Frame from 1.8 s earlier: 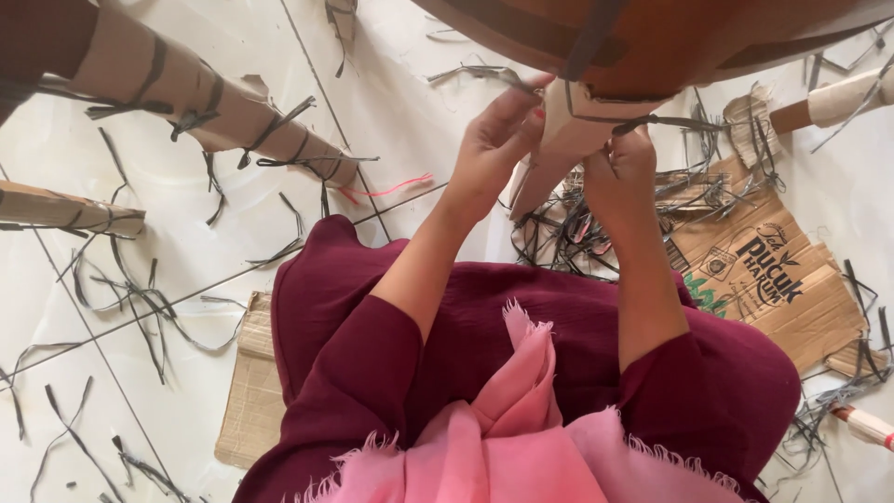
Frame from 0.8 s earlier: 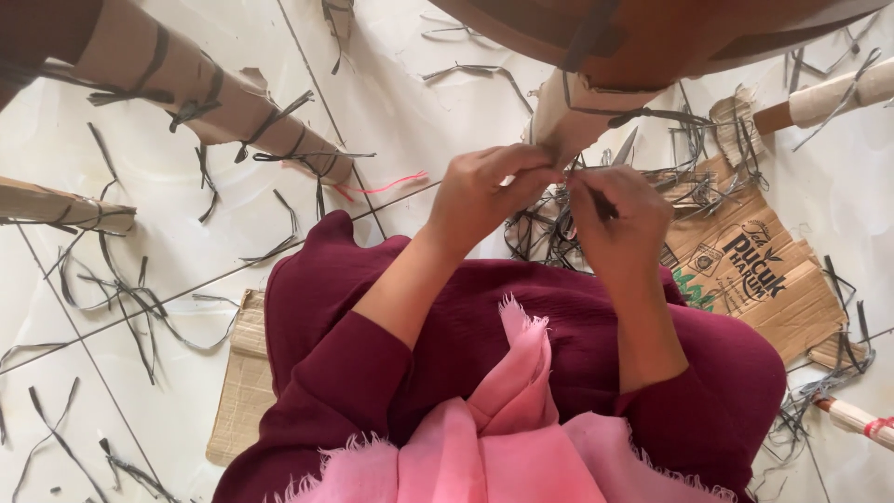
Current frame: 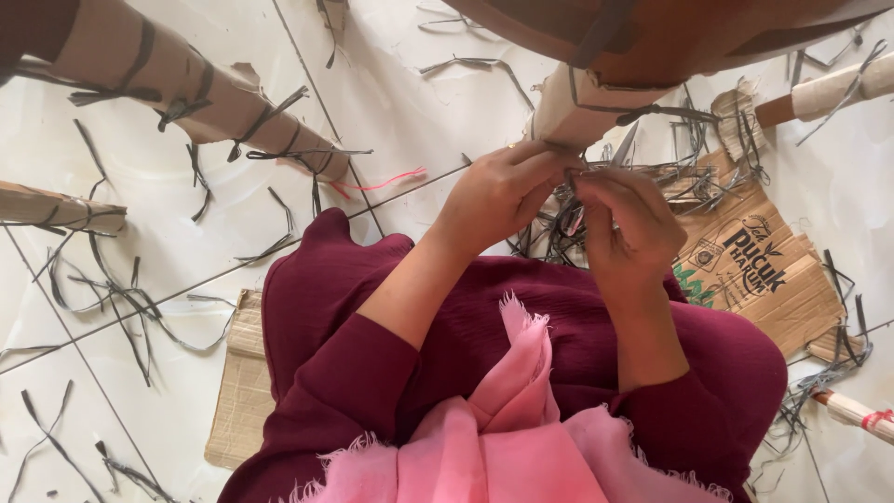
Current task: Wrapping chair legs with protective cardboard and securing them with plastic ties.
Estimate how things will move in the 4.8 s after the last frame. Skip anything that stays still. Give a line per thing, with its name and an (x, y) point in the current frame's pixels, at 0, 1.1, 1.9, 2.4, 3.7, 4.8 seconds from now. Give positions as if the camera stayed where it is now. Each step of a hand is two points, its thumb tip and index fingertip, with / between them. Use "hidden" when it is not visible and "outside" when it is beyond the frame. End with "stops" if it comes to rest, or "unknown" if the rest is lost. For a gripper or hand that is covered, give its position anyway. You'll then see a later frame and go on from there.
dark plastic tie: (573, 170) (573, 174) (562, 155) (560, 159) (596, 158) (579, 154)
left hand: (562, 175)/(568, 174) (555, 183)/(568, 187) (531, 162)/(542, 170) (556, 186)/(568, 185) (597, 170)/(611, 153) (550, 183)/(554, 150)
right hand: (590, 180)/(580, 176) (588, 178)/(577, 181) (628, 128)/(605, 157) (617, 124)/(595, 162) (595, 173)/(604, 174) (592, 165)/(579, 160)

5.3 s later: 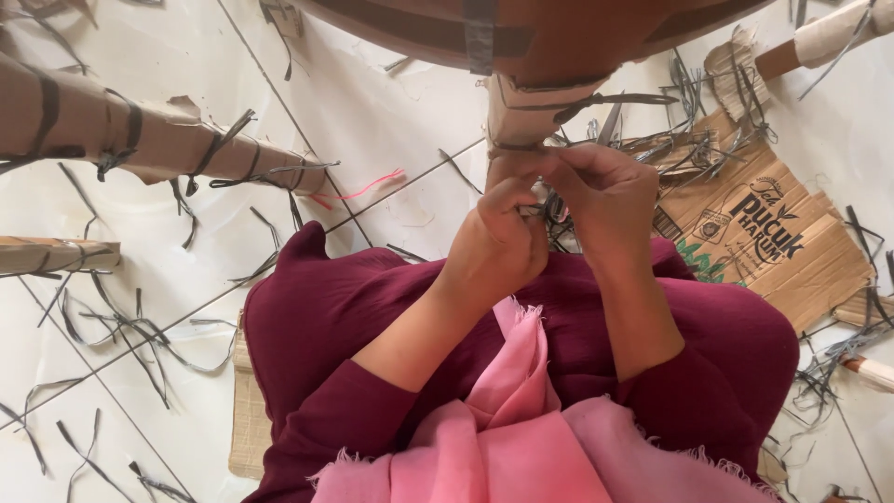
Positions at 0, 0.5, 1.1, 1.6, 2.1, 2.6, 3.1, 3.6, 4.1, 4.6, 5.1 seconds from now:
dark plastic tie: hidden hidden hidden hidden hidden hidden (518, 229) (632, 185) (692, 136) (567, 137) (502, 205)
left hand: (528, 203)/(531, 192) (534, 167)/(486, 139) (505, 159)/(460, 131) (490, 173)/(454, 140) (516, 346)/(510, 323) (503, 417)/(507, 383) (520, 367)/(511, 348) (446, 259)/(437, 214) (444, 222)/(431, 181) (480, 161)/(486, 98) (463, 216)/(466, 218)
right hand: (546, 162)/(553, 163) (556, 153)/(548, 168) (562, 133)/(558, 146) (597, 158)/(598, 157) (558, 245)/(555, 237) (587, 228)/(590, 226) (529, 243)/(526, 244) (668, 193)/(656, 182) (720, 150)/(716, 142) (574, 131)/(569, 138) (536, 184)/(535, 181)

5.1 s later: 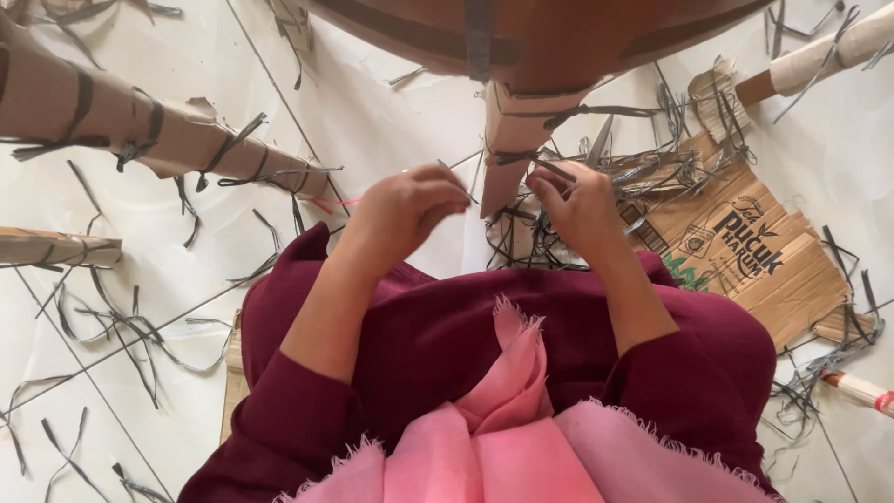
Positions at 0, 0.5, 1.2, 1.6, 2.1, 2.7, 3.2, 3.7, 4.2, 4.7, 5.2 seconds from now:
dark plastic tie: (500, 200) (522, 202) (514, 211) (533, 209) (528, 209) (525, 214) (530, 208) (522, 210) (532, 196) (537, 192) (543, 189)
left hand: (463, 206)/(465, 209) (521, 209)/(524, 198) (512, 205)/(532, 197) (513, 212)/(537, 210) (528, 210)/(506, 208) (514, 233)/(515, 233) (515, 232)/(514, 228) (496, 205)/(493, 226) (514, 204)/(516, 216) (529, 211)/(522, 213) (533, 192)/(537, 200)
right hand: (533, 182)/(532, 179) (526, 204)/(522, 197) (518, 218)/(520, 214) (546, 204)/(537, 201) (544, 217)/(541, 210) (530, 205)/(523, 205) (544, 191)/(529, 210) (573, 135)/(557, 150) (583, 135)/(566, 167) (583, 141)/(568, 171) (590, 143)/(575, 170)

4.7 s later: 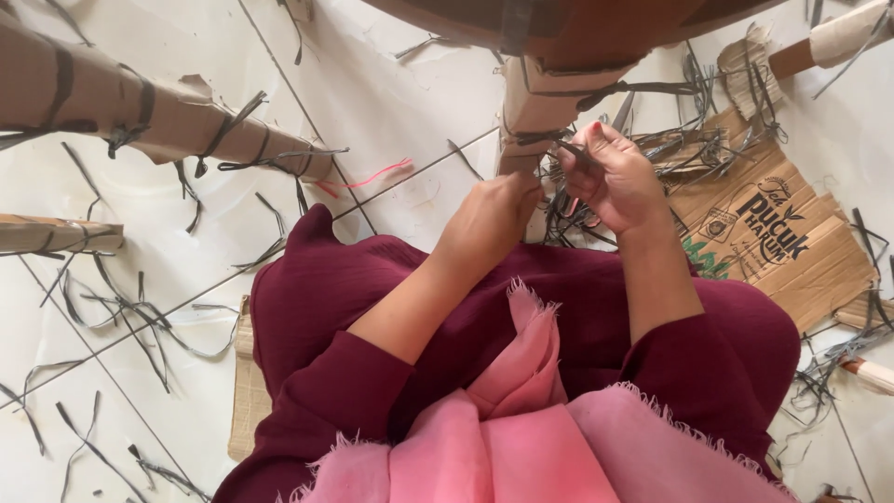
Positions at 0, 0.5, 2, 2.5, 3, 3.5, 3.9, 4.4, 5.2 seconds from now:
left hand: (539, 193)/(532, 195) (544, 172)/(548, 181) (549, 165)/(551, 174) (548, 159)/(556, 155) (538, 165)/(552, 152) (539, 184)/(544, 147) (537, 163)/(538, 139) (542, 161)/(543, 144) (539, 152)/(533, 167)
right hand: (600, 116)/(582, 149) (606, 118)/(588, 148) (556, 159)/(568, 151) (555, 156)/(565, 162) (545, 174)/(539, 167) (544, 150)/(539, 177) (547, 159)/(543, 170) (550, 151)/(550, 186) (552, 157)/(544, 166)

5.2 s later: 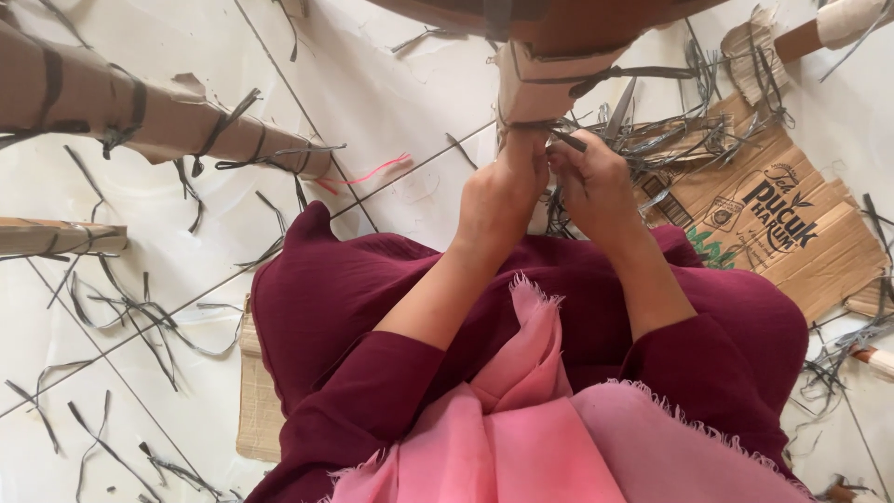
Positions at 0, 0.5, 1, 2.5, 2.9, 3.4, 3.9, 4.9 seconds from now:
dark plastic tie: (545, 155) (543, 155) (543, 155) (547, 157) (536, 156) (515, 153) stops
left hand: (539, 147)/(533, 162) (536, 152)/(526, 161) (536, 147)/(523, 160) (560, 155)/(533, 157) (535, 163)/(515, 160) (495, 273)/(490, 243) (475, 331)/(490, 336) (542, 191)/(542, 196)
right hand: (552, 152)/(544, 161) (548, 158)/(543, 164) (547, 156)/(545, 167) (558, 148)/(556, 148) (561, 139)/(561, 140) (612, 212)/(609, 200) (603, 234)/(604, 220) (570, 255)/(566, 261)

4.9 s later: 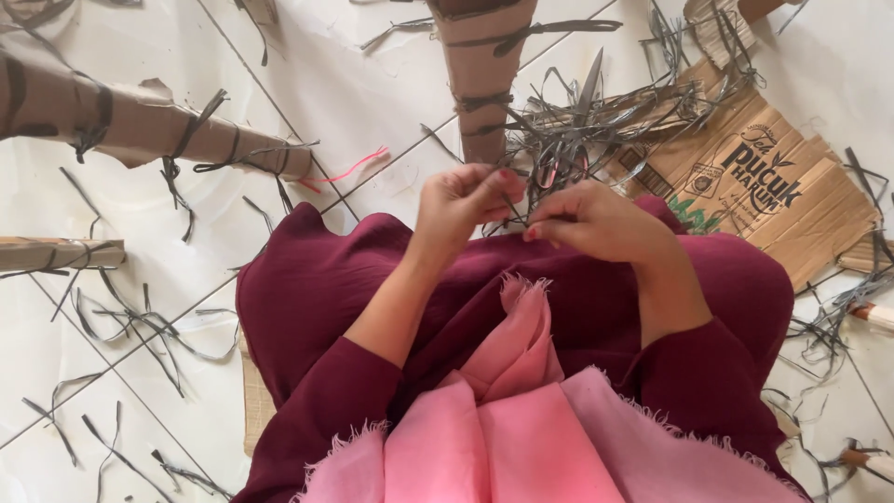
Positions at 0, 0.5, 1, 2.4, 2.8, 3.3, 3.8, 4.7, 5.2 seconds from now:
dark plastic tie: (517, 214) (530, 203) (568, 82) (472, 162) (482, 175) (489, 184) (476, 199) (477, 203) (470, 201)
left hand: (504, 173)/(507, 178) (543, 268)/(531, 266) (409, 173)/(387, 113) (442, 145)/(447, 143) (465, 182)/(461, 151) (483, 187)/(487, 171) (487, 207)/(483, 193) (486, 206)/(484, 180) (474, 195)/(476, 177)
right hand: (541, 236)/(538, 242) (572, 134)/(557, 137) (590, 80)/(616, 45) (492, 118)/(494, 135) (494, 152)/(489, 151) (498, 166)/(497, 153) (474, 180)/(479, 154) (476, 184)/(497, 196) (469, 189)/(490, 195)

